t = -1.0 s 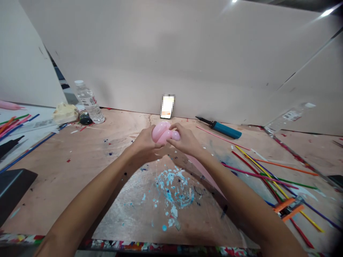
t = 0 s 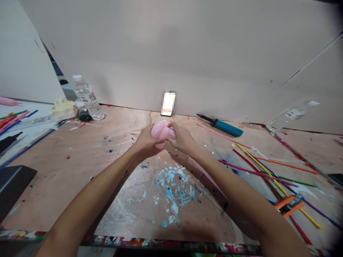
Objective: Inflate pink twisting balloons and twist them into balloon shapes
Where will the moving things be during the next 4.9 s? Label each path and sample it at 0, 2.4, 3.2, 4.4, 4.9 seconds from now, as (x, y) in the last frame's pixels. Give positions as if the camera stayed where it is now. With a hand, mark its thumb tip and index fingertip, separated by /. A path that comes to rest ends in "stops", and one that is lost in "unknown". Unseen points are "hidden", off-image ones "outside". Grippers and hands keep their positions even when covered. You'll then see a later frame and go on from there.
long pink twisting balloon: (193, 163) (180, 172) (191, 154) (193, 166) (190, 161)
left hand: (171, 141)/(169, 128) (164, 128)/(165, 124) (161, 116)/(160, 113) (175, 130)/(168, 129) (164, 122)/(164, 120)

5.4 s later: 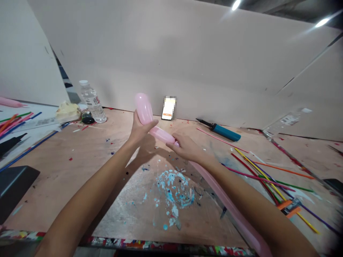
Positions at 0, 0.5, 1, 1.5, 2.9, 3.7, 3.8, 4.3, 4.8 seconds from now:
long pink twisting balloon: (196, 166) (201, 162) (198, 164) (186, 167) (195, 168) (201, 169) (202, 168) (198, 166) (194, 169)
right hand: (167, 143)/(172, 144) (176, 131)/(178, 127) (175, 146)/(173, 142) (173, 142)/(167, 147) (168, 132)/(169, 131) (173, 140)/(176, 137) (175, 139)/(178, 135) (178, 133)/(179, 130) (181, 129)/(182, 131)

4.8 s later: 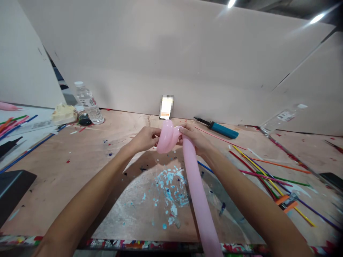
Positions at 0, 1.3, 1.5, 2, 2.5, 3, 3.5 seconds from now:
long pink twisting balloon: (192, 168) (188, 168) (188, 169) (186, 169) (185, 169) (184, 170) (187, 171)
left hand: (158, 139)/(169, 139) (158, 140)/(161, 142) (158, 138)/(161, 141) (159, 144)/(166, 140) (162, 143)/(167, 139) (159, 143)/(165, 138) (164, 145)/(169, 137)
right hand: (178, 128)/(179, 130) (170, 134)/(171, 135) (170, 135)/(170, 136) (168, 140)/(166, 143) (167, 138)/(162, 137) (168, 139)/(163, 135) (171, 142)/(163, 141)

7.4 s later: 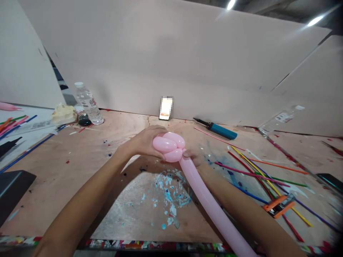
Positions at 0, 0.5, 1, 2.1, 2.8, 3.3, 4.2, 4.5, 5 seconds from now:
long pink twisting balloon: (191, 173) (194, 171) (197, 165) (199, 165) (176, 144) (179, 149) (174, 140) (176, 135) (185, 156)
left hand: (164, 158)/(170, 133) (165, 149)/(169, 133) (160, 132)/(159, 135) (158, 143)/(163, 127) (159, 144)/(171, 137) (161, 154)/(165, 152) (165, 146)/(167, 139) (166, 149)/(169, 131) (156, 134)/(154, 119)

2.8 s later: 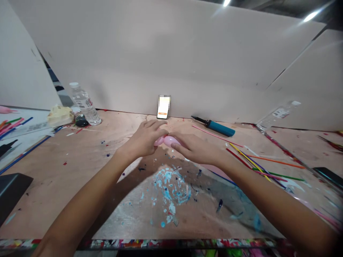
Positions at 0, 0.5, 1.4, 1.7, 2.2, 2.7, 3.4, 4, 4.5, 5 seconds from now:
long pink twisting balloon: (173, 143) (176, 147) (172, 138) (174, 134) (183, 154) (180, 159) (168, 141) (205, 140) (186, 155) (181, 155)
left hand: (156, 143)/(168, 135) (159, 152)/(163, 150) (163, 145)/(165, 137) (164, 148)/(166, 130) (153, 133)/(151, 118) (150, 132)/(156, 123) (153, 141)/(160, 134) (149, 147)/(150, 145) (154, 136)/(155, 127) (155, 132)/(154, 121)
right hand: (173, 143)/(165, 138) (172, 154)/(170, 149) (170, 143)/(174, 138) (167, 138)/(172, 139) (163, 134)/(164, 136) (167, 143)/(165, 155) (166, 143)/(168, 140) (168, 139)/(162, 137) (160, 136)/(160, 131) (158, 129)/(155, 117)

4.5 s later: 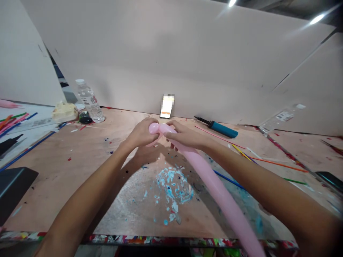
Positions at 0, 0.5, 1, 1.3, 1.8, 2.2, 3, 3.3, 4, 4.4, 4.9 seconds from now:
long pink twisting balloon: (190, 154) (185, 155) (182, 157) (187, 147) (183, 134) (183, 144) (187, 151) (187, 150) (192, 154) (196, 138) (176, 129)
left hand: (158, 135)/(159, 126) (159, 130)/(159, 120) (157, 127)/(155, 112) (148, 119)/(153, 114) (146, 106)/(144, 100) (150, 112)/(151, 106) (155, 119)/(160, 111) (156, 118)/(156, 111) (155, 113)/(152, 105) (147, 107)/(149, 103) (159, 134)/(158, 125)
right hand: (165, 134)/(164, 129) (164, 128)/(160, 116) (162, 125)/(161, 111) (167, 121)/(164, 111) (172, 115)/(167, 119) (173, 132)/(166, 134) (169, 131)/(170, 121) (170, 129)/(171, 119) (171, 126)/(167, 116) (175, 123)/(171, 117) (175, 131)/(173, 128)

